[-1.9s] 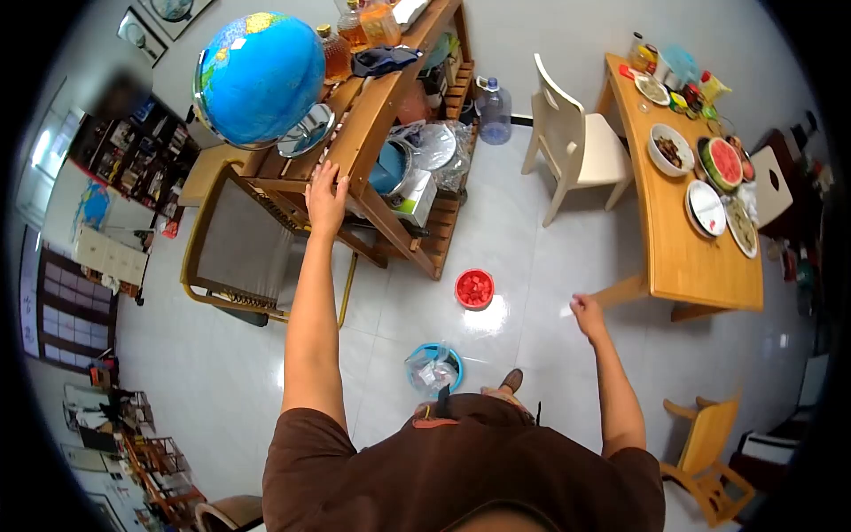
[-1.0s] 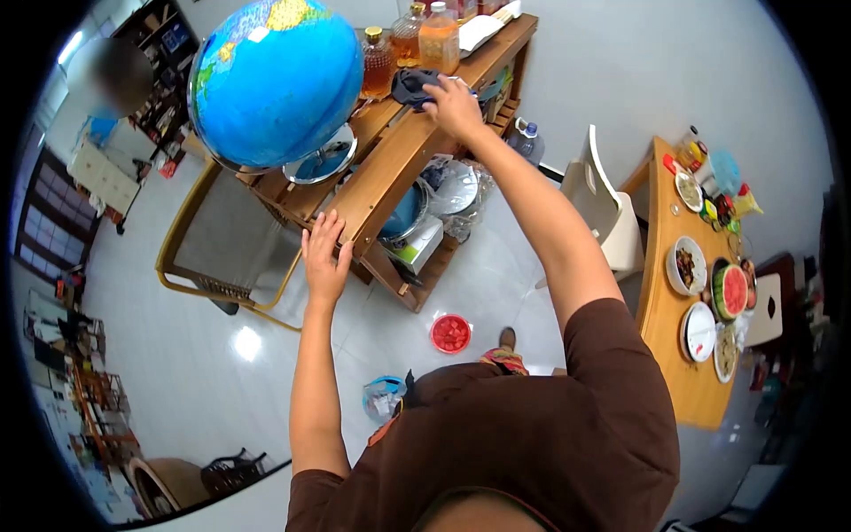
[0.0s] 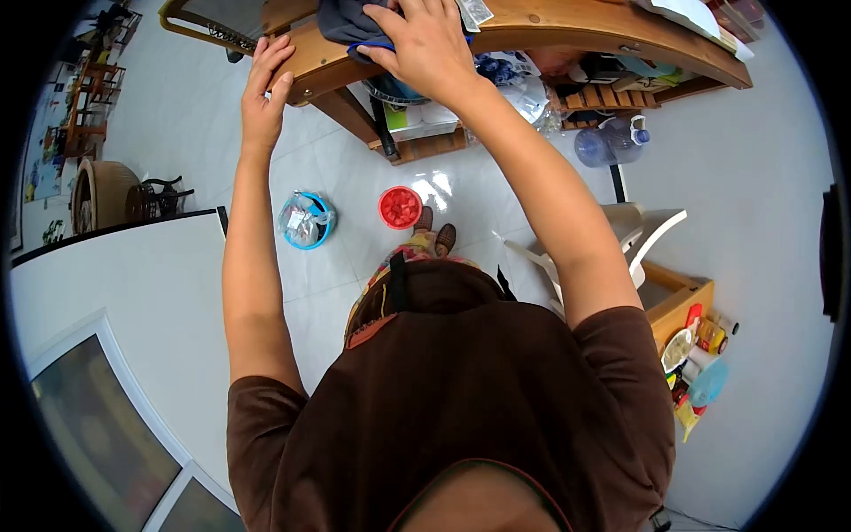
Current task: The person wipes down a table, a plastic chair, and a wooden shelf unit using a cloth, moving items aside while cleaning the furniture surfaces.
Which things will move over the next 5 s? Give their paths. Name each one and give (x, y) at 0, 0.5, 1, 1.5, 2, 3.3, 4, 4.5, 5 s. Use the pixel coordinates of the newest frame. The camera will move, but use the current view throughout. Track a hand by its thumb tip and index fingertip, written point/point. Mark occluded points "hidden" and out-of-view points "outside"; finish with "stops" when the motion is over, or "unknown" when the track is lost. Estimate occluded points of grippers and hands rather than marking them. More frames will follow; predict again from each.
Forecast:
dark grey cloth with blue trim: (362, 23) (368, 10) outside outside outside outside outside outside (263, 18)
left hand: (289, 73)/(293, 50) (288, 73)/(291, 51) outside outside outside (198, 13)/(199, 6) (146, 59)/(149, 50) (157, 41)/(160, 33) outside
right hand: (370, 51)/(374, 4) (366, 45)/(368, 5) (514, 2)/outside (503, 5)/outside (502, 5)/outside outside outside outside (277, 37)/(255, 29)

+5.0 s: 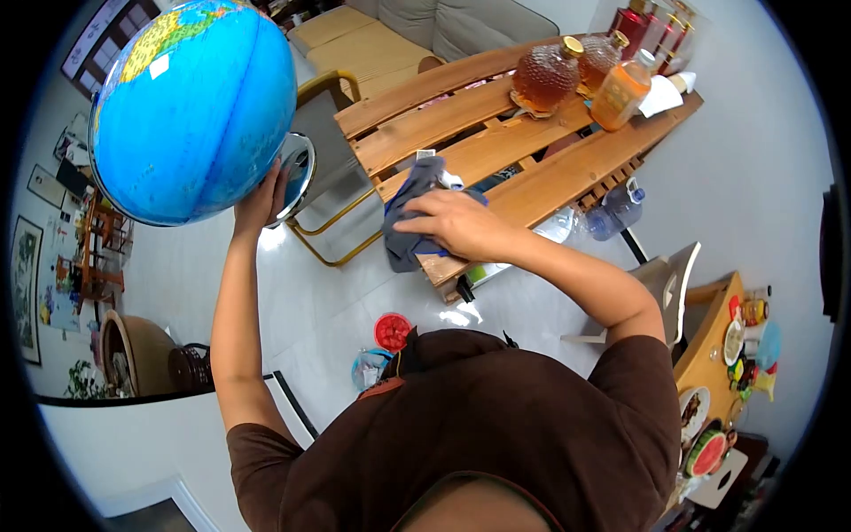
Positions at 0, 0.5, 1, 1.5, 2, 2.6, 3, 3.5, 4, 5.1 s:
dark grey cloth with blue trim: (416, 213) (467, 226) (573, 163) (592, 163) (579, 187) (548, 239) (585, 199) (524, 231) (602, 188) (672, 116)
blue globe on a metal stand: (194, 113) (300, 49) (389, 37) (389, 50) (422, 45) stops
left hand: (278, 165)/(276, 158) (374, 129)/(370, 119) (425, 136)/(426, 118) (417, 141)/(414, 126) (453, 141)/(436, 144) (450, 208)/(427, 185) (443, 201)/(421, 190) (428, 200)/(419, 189) (450, 211)/(435, 191) (607, 189)/(610, 158)
right hand: (431, 231)/(405, 222) (483, 252)/(469, 231) (573, 183)/(579, 165) (594, 181)/(602, 163) (569, 212)/(598, 184) (564, 256)/(555, 241) (569, 222)/(590, 173) (525, 250)/(523, 229) (602, 204)/(608, 179) (671, 126)/(677, 116)

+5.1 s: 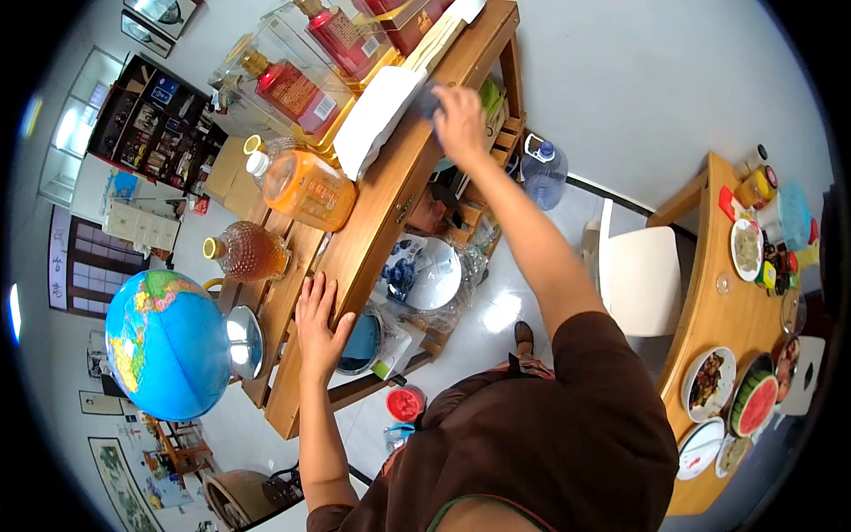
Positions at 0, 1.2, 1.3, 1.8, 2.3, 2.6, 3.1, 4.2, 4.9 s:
dark grey cloth with blue trim: (429, 101) (464, 59) (481, 35) (460, 66) (442, 138) (421, 175) (624, 278) (638, 207) (656, 169)
white plastic chair: (630, 277) (630, 277) (630, 277) (630, 277) (630, 277) (630, 277) (630, 278) (632, 238) (656, 213)
left hand: (348, 315)/(333, 282) (357, 312)/(335, 276) (357, 312)/(336, 277) (357, 310)/(335, 278) (359, 312)/(340, 275) (360, 312)/(338, 278) (462, 326)/(461, 299) (643, 183)/(637, 178) (505, 241)/(496, 237)
right hand: (438, 112)/(436, 93) (466, 73)/(470, 53) (482, 44)/(488, 27) (466, 82)/(453, 63) (444, 147)/(456, 123) (425, 188)/(432, 163) (628, 290)/(636, 265) (622, 230)/(645, 199) (642, 177)/(663, 155)

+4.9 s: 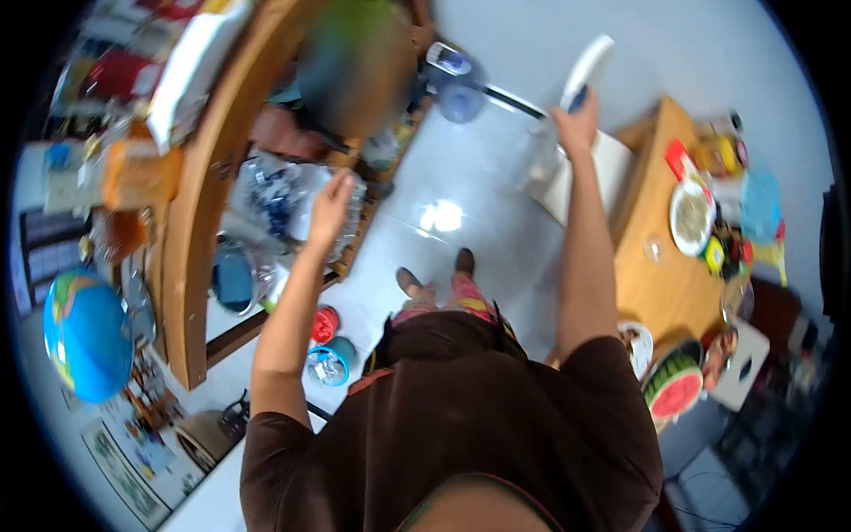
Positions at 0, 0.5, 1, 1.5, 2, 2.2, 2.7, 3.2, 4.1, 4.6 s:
dark grey cloth with blue trim: (577, 100) (251, 113) (228, 78) outside outside outside (218, 93) (157, 260) (156, 201) (153, 198)
plastic bottle with orange label: (133, 173) (133, 173) (133, 173) (135, 171) (135, 192) (129, 210) (126, 280) (142, 336) (133, 292) (130, 295)
left hand: (351, 180)/(347, 173) (176, 262)/(158, 251) (168, 259)/(149, 246) (152, 190)/(131, 185) (153, 198)/(140, 205) (147, 213)/(136, 221) (144, 279)/(138, 289) (163, 331)/(152, 342) (151, 292)/(136, 299) (150, 298)/(134, 302)
right hand: (554, 106)/(590, 84) (266, 142)/(239, 111) (246, 95)/(214, 85) outside outside outside (244, 104)/(210, 105) (173, 281)/(160, 293) (156, 206)/(150, 204) (149, 209)/(144, 204)

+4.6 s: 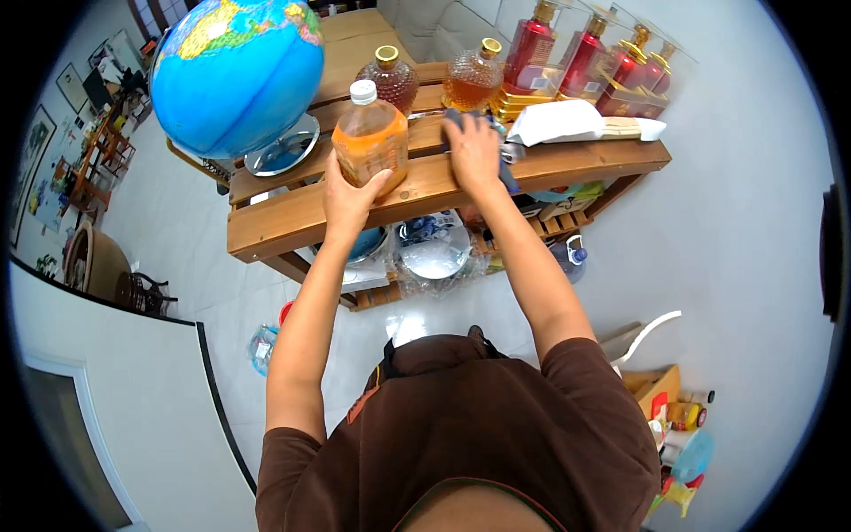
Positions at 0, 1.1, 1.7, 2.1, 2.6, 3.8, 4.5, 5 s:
dark grey cloth with blue trim: (468, 137) (492, 130) (511, 158) (518, 161) (539, 152) (612, 158) (598, 142) (602, 151)
folded fan wrapped in white paper: (586, 125) (601, 128) (589, 120) (555, 119) (535, 124) (552, 127) (527, 129) (532, 133)
left hand: (388, 172)/(346, 144) (565, 132)/(574, 101) (549, 102)/(561, 90) (497, 104)/(504, 89) (470, 116)/(481, 96) (486, 159)/(500, 117) (484, 163)/(487, 148) (502, 191)/(514, 174)
right hand: (455, 135)/(451, 125) (467, 149)/(475, 130) (477, 147)/(481, 129) (486, 161)/(477, 150) (525, 171)/(524, 153) (612, 178)/(614, 158) (590, 156)/(588, 141) (598, 169)/(597, 153)

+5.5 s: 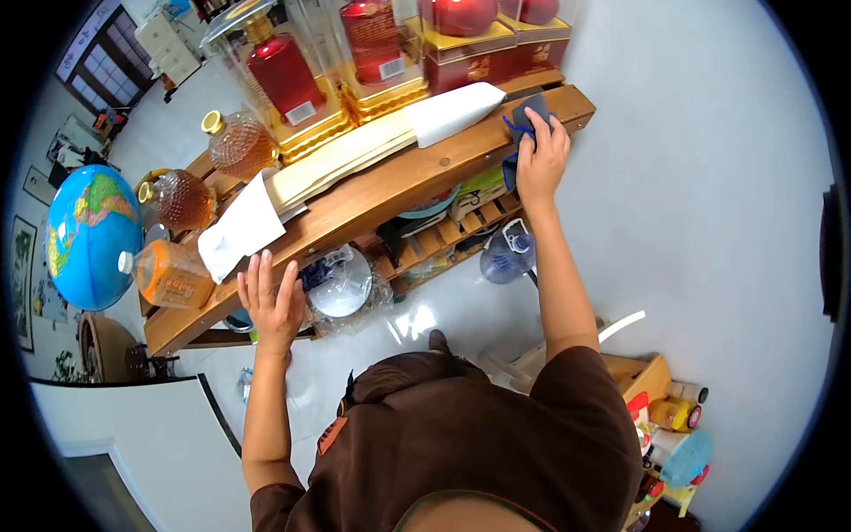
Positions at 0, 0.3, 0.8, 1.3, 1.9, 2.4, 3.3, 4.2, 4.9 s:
dark grey cloth with blue trim: (527, 125) (559, 111) (579, 107) (437, 199) (329, 252) (271, 337) (201, 316) (171, 312) (171, 312)
round metal basin: (239, 321) (239, 321) (239, 321) (239, 321) (239, 321) (239, 321) (237, 329) (239, 393) (265, 414)
light blue cardboard box: (241, 318) (241, 318) (241, 318) (241, 318) (241, 318) (241, 318) hidden (254, 391) (288, 407)
left hand: (293, 281)/(292, 260) (294, 295)/(292, 272) (296, 297)/(295, 277) (297, 304)/(295, 288) (260, 393)/(257, 385) (248, 383)/(247, 374) (256, 322)/(261, 320) (248, 405)/(248, 394) (266, 422)/(265, 410)
right hand: (527, 137)/(527, 113) (568, 99)/(568, 85) (580, 101)/(589, 86) (421, 204)/(465, 183) (315, 275)/(334, 249) (266, 359)/(246, 340) (202, 347)/(177, 339) (240, 411)/(245, 402) (287, 438)/(291, 428)

